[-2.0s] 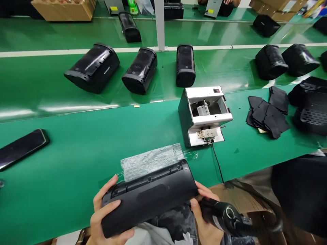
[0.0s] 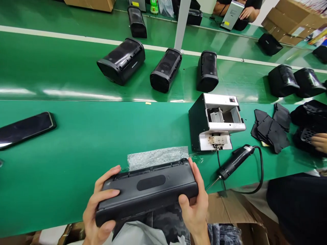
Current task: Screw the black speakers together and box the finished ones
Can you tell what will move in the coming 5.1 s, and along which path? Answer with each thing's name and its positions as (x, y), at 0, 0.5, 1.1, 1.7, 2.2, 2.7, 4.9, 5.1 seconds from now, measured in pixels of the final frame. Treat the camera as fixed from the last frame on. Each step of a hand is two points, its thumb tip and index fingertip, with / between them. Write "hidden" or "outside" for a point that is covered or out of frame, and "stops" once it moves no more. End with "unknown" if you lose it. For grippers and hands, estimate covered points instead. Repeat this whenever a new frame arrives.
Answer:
black speaker: (148, 191) (149, 189) (156, 188) (157, 185) (158, 185) (158, 186) (154, 173) (165, 171)
left hand: (112, 216)/(118, 192) (116, 218)/(123, 189) (123, 222)/(124, 185) (124, 218)/(126, 185) (125, 213)/(126, 185) (123, 221)/(124, 189) (140, 186)/(145, 167) (157, 189)/(165, 164)
right hand: (181, 197)/(194, 165) (183, 185)/(192, 164) (189, 182)/(192, 163) (190, 178)/(191, 162) (191, 174)/(192, 161) (190, 174)/(191, 164) (187, 178)/(178, 172) (213, 179)/(212, 168)

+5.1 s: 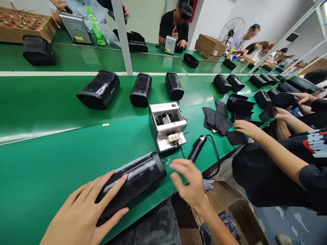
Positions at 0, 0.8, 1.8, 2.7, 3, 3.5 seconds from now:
black speaker: (128, 185) (119, 188) (123, 191) (119, 192) (118, 193) (116, 194)
black corded electric screwdriver: (196, 150) (284, 140) (183, 135) hidden hidden hidden
left hand: (123, 207)/(125, 178) (147, 181)/(151, 161) (154, 186)/(153, 165) (154, 184)/(154, 165) unknown
right hand: (173, 173)/(171, 164) (269, 158)/(288, 110) (190, 110)/(208, 132) unknown

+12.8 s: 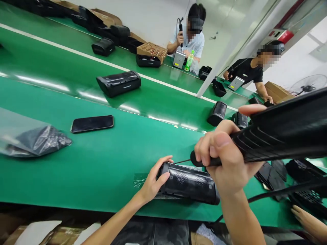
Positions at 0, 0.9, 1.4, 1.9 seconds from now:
black corded electric screwdriver: (271, 133) (217, 133) (206, 132) outside
left hand: (168, 171)/(172, 159) (172, 175)/(175, 159) (170, 172)/(171, 159) (187, 201)/(205, 177)

